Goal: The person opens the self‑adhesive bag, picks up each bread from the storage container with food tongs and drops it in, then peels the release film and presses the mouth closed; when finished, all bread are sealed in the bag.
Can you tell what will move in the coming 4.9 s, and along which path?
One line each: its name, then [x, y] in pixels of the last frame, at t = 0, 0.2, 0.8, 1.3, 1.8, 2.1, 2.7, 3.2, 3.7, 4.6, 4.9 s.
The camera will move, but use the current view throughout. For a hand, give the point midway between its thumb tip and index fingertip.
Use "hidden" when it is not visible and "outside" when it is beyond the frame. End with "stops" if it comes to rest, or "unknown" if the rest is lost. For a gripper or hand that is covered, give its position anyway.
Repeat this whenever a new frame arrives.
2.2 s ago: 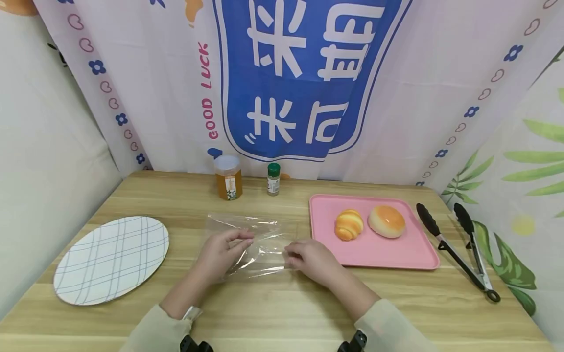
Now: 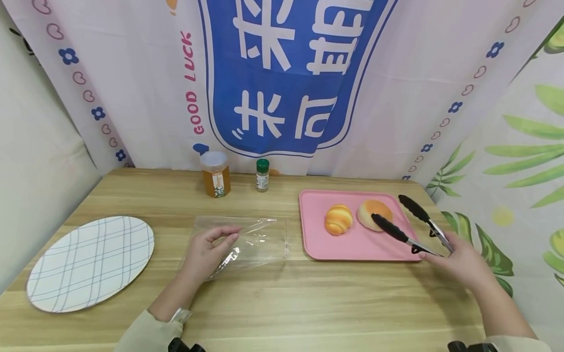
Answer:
black-tipped metal food tongs: [427, 242] [424, 245] [420, 242] [387, 240] [345, 246] [332, 247] [296, 249] [283, 250] stops
round bun: [375, 215] [375, 215] [375, 212] [331, 217] [294, 243] [284, 246] [250, 253] [240, 250] [239, 250] stops
left hand: [232, 233] [232, 233] [234, 236] [235, 239] stops
right hand: [421, 240] [416, 243] [415, 243] [384, 240] [349, 247] [335, 245] [297, 249] [287, 248] stops

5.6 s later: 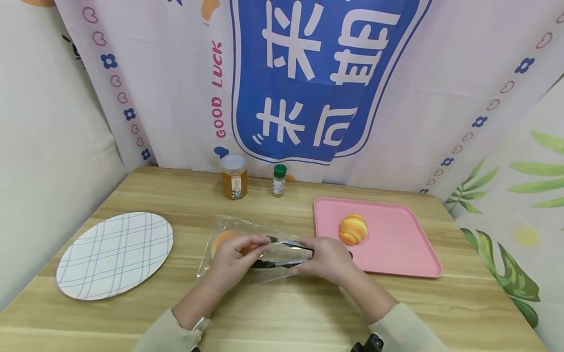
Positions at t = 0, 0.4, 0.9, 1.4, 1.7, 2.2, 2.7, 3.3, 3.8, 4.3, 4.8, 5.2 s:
black-tipped metal food tongs: [287, 254] [287, 254] [288, 254] [294, 256] [306, 253] [353, 257] [405, 246] [406, 246] [406, 247] [399, 253] [376, 258] [376, 258]
striped croissant roll: [352, 229] [352, 229] [352, 229] [352, 229] [352, 229] [352, 229] [352, 229] [353, 229] [353, 230] [343, 237] [318, 253] [318, 257]
right hand: [286, 255] [285, 255] [284, 255] [292, 254] [304, 254] [352, 257] [401, 249] [402, 249] [402, 251] [396, 258] [377, 260] [379, 259]

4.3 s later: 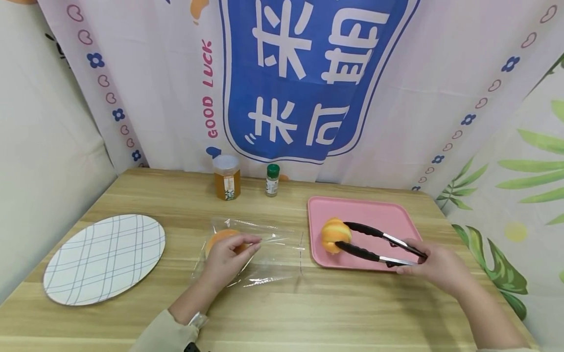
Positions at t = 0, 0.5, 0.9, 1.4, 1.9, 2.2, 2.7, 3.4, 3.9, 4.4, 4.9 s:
black-tipped metal food tongs: [391, 250] [369, 256] [368, 256] [348, 248] [325, 255] [317, 255] [320, 255] [399, 251] [454, 255] [456, 256] [454, 250]
striped croissant roll: [336, 236] [311, 252] [311, 257] [295, 255] [272, 256] [267, 255] stops
right hand: [388, 255] [370, 258] [371, 257] [349, 249] [327, 258] [319, 257] [320, 256] [397, 254] [451, 252] [454, 254] [441, 240]

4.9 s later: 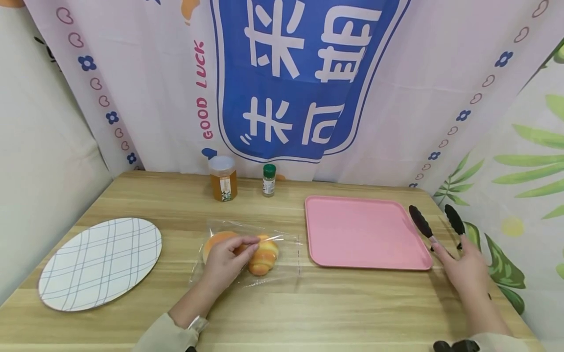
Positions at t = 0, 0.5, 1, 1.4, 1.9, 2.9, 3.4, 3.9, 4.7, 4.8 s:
clear self-adhesive plastic bag: [248, 254] [249, 252] [250, 253] [250, 255] [247, 270] [251, 264] [269, 248] [273, 243] stops
round bun: [222, 248] [222, 248] [220, 252] [221, 257] [230, 283] [238, 279] [262, 268] [268, 262] [271, 271] [271, 271]
striped croissant roll: [263, 255] [263, 255] [263, 250] [264, 249] [259, 252] [260, 242] [271, 236] [275, 229] [273, 238] [273, 238]
left hand: [251, 245] [251, 239] [251, 235] [252, 239] [247, 235] [242, 215] [239, 216] [233, 212] [228, 215] [229, 214]
right hand: [438, 237] [332, 242] [279, 263] [276, 260] [284, 258] [290, 242] [303, 227] [315, 217] stops

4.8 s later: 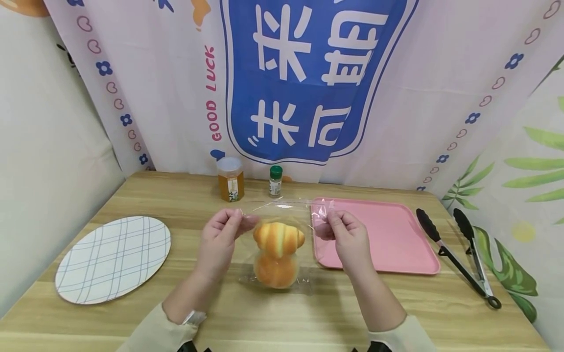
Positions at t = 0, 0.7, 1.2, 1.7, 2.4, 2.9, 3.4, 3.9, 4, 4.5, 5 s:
clear self-adhesive plastic bag: [279, 246] [281, 250] [284, 252] [287, 258] [288, 259] [288, 259] [287, 258] [287, 256] [288, 255] [286, 251] [283, 250]
round bun: [276, 270] [279, 276] [279, 277] [282, 279] [283, 280] [283, 280] [283, 280] [282, 281] [282, 280] [281, 279] [279, 277]
striped croissant roll: [279, 238] [281, 243] [285, 246] [290, 254] [292, 256] [291, 255] [288, 255] [291, 255] [291, 254] [288, 248] [285, 246]
thin translucent release film strip: hidden hidden hidden hidden hidden hidden hidden [289, 212] [288, 214] [304, 214] [328, 209]
left hand: [235, 214] [242, 214] [252, 214] [268, 223] [271, 227] [271, 226] [272, 225] [267, 222] [266, 220] [258, 217] [252, 213]
right hand: [319, 216] [324, 223] [330, 208] [269, 218] [272, 218] [275, 217] [276, 215] [285, 208] [287, 211] [311, 209] [340, 205]

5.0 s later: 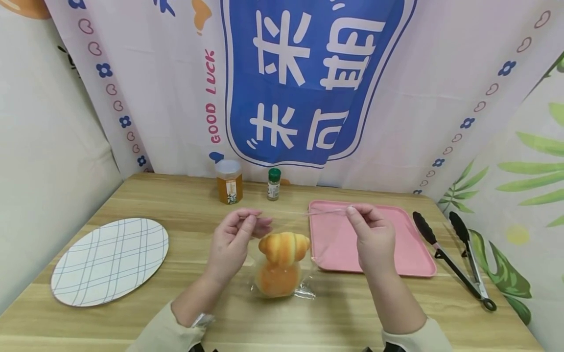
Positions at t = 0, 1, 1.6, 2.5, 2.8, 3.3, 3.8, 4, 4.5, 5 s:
thin translucent release film strip: [326, 211] [375, 209] [390, 215] [445, 235] [438, 262] [359, 279] [324, 293] [320, 294] [325, 296] [325, 296]
right hand: [338, 207] [403, 207] [429, 208] [467, 225] [456, 245] [366, 273] [328, 293] [322, 299] [328, 279] [321, 221]

